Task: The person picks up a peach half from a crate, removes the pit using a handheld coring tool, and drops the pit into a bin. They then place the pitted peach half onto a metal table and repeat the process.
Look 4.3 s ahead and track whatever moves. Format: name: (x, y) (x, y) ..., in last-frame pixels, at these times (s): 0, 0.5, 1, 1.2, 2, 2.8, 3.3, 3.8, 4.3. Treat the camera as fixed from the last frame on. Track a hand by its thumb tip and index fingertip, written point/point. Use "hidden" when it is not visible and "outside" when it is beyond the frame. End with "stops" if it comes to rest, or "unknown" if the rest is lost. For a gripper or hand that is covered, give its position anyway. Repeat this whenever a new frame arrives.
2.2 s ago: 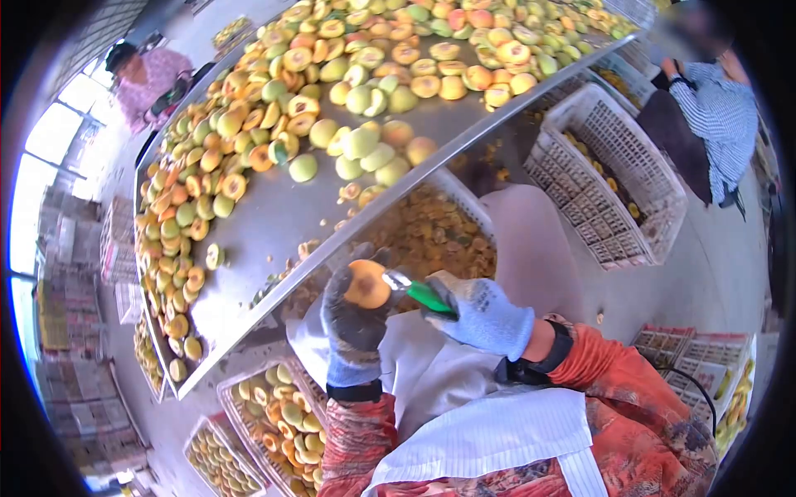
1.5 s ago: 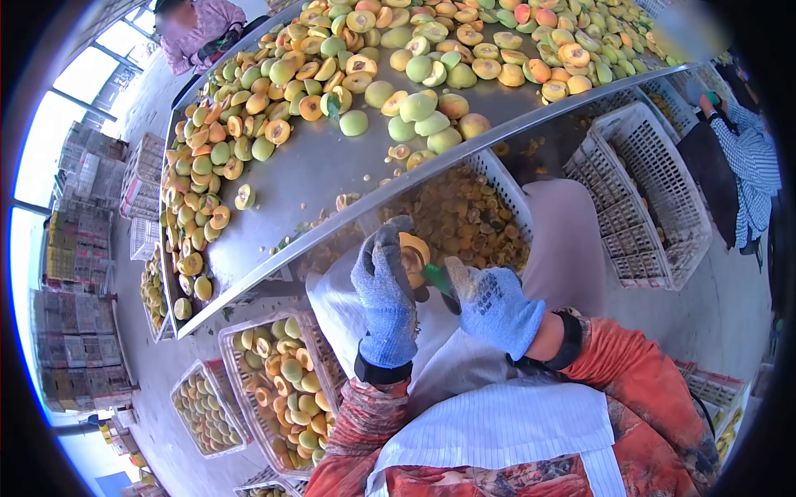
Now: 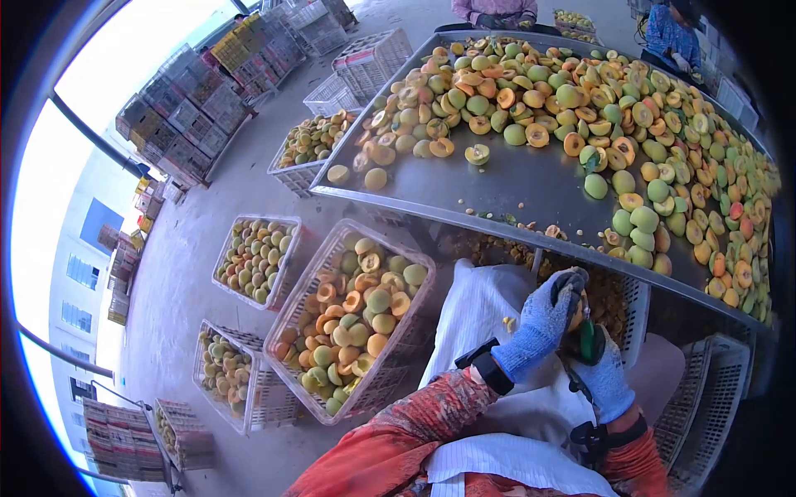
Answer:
green-handled coring tool: (587, 335) (594, 323) (567, 330) (560, 328) (562, 332) (621, 321) (602, 323) (611, 331) (634, 331)
orange peach half: (576, 311) (568, 338) (541, 299) (545, 308) (549, 308) (601, 299) (329, 370) hidden hidden
yellow-green peach half: (644, 219) (644, 219) (644, 219) (644, 219) (644, 219) (644, 219) (644, 219) (644, 219) (619, 203)
left hand: (573, 286)/(575, 268) (577, 336)/(582, 319) (538, 290)/(541, 279) (556, 301)/(555, 287) (554, 288)/(555, 274) (589, 264)/(596, 267) (339, 374)/(320, 361) (526, 201)/(524, 191) (627, 184)/(631, 187)
right hand: (569, 350)/(581, 334) (580, 343)/(590, 324) (564, 350)/(581, 324) (562, 346)/(578, 320) (547, 353)/(556, 338) (611, 352)/(602, 348) (595, 333)/(593, 325) (604, 344)/(600, 333) (626, 340)/(623, 331)

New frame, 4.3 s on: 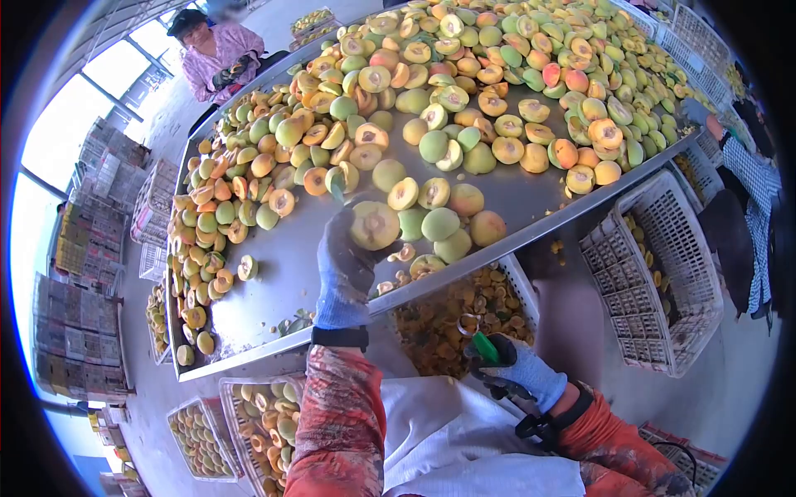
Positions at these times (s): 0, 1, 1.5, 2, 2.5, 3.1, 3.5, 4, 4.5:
green-handled coring tool: (483, 345) (403, 401) (447, 407) (416, 400) (418, 410) (417, 420) (397, 404) (448, 339) (421, 362)
yellow-green peach half: (373, 225) (378, 399) (428, 407) (404, 373) (396, 365) (401, 364) (381, 363) (351, 332) (384, 357)
left hand: (352, 214)/(370, 199) (359, 394)/(369, 370) (422, 431)/(433, 392) (386, 369)/(403, 336) (358, 366)/(375, 335) (387, 369)/(390, 356) (361, 364)/(367, 354) (312, 328)/(336, 303) (375, 366)/(383, 341)
right hand: (475, 369)/(471, 353) (436, 415)/(420, 387) (457, 438)/(450, 405) (422, 429)/(427, 403) (420, 434)/(429, 401) (421, 448)/(412, 414) (405, 432)/(390, 396) (449, 360)/(458, 345) (422, 385)/(424, 357)

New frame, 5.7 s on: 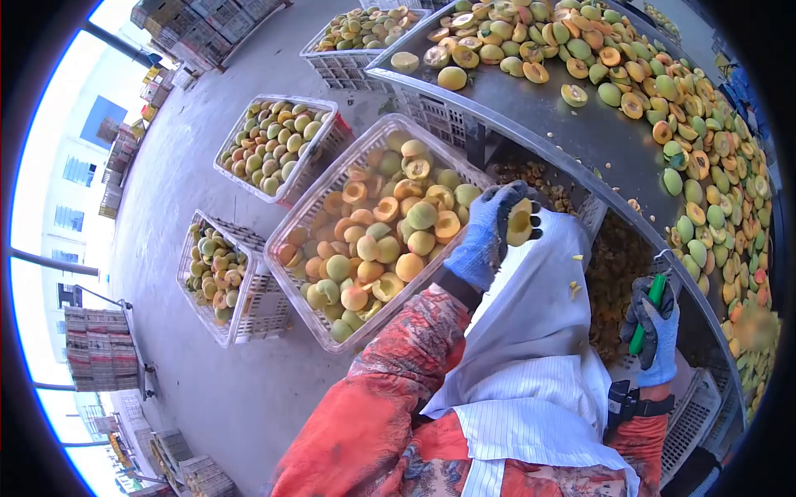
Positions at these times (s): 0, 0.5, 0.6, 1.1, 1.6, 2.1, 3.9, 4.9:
green-handled coring tool: (653, 298) (666, 308) (665, 302) (654, 313) (668, 330) (682, 299) (691, 331) (692, 329)
yellow-green peach half: (519, 221) (307, 241) hidden hidden hidden hidden hidden hidden
yellow peach half: (695, 214) (695, 214) (695, 214) (695, 214) (696, 219) (655, 239) (573, 208) hidden
pale green peach half: (696, 252) (696, 252) (696, 252) (696, 252) (696, 252) (696, 252) (696, 252) (698, 230)
left hand: (519, 190)/(528, 189) (317, 251)/(307, 238) (322, 247)/(314, 237) (587, 145)/(593, 129) (693, 227)/(699, 201) (661, 237)/(659, 226) (573, 204)/(575, 186) (716, 221)/(712, 230)
right hand: (640, 297)/(641, 285) (656, 306)/(659, 299) (652, 301)/(656, 297) (648, 323)/(657, 311) (661, 339)/(672, 329) (677, 311)/(684, 301) (702, 329)/(681, 331) (687, 337)/(691, 325)

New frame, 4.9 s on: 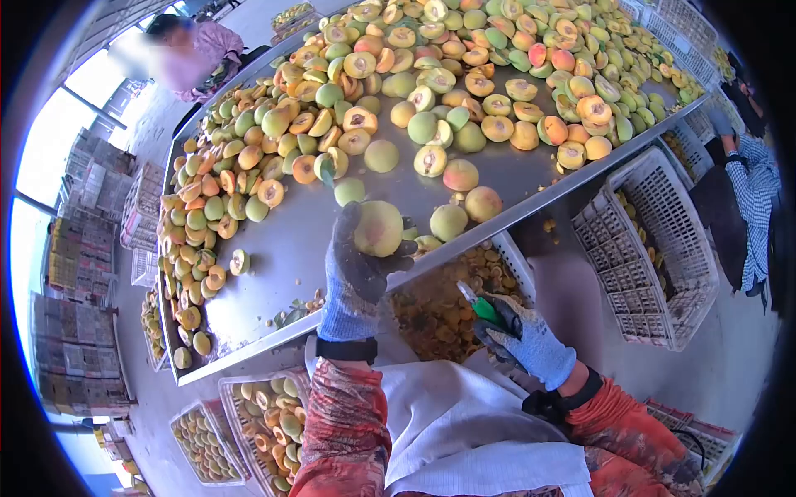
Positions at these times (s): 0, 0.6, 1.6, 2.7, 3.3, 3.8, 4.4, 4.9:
green-handled coring tool: (483, 308) (402, 396) (410, 381) (399, 399) (398, 379) (390, 412) (403, 367) (409, 377)
pale green peach half: (377, 229) (370, 384) (380, 387) (373, 381) (363, 370) (364, 398) (380, 340) (390, 342)
left hand: (360, 212)/(385, 203) (350, 391)/(348, 367) (396, 398)/(379, 368) (350, 379)/(352, 348) (324, 374)/(346, 332) (337, 399)/(341, 368) (368, 334)/(353, 315) (384, 357)/(377, 331)
right hand: (478, 335)/(480, 301) (409, 418)/(405, 380) (434, 394)/(421, 361) (408, 414)/(406, 378) (420, 389)/(407, 360) (398, 430)/(394, 403) (405, 398)/(410, 364) (409, 401)/(401, 389)

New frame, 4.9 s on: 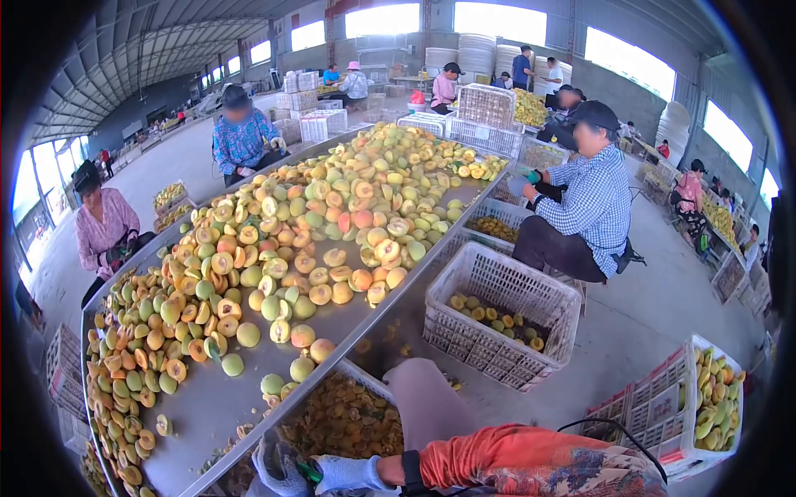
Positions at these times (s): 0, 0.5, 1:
right hand: (316, 488)/(307, 482) (321, 487)/(323, 480) (322, 486)/(322, 473)

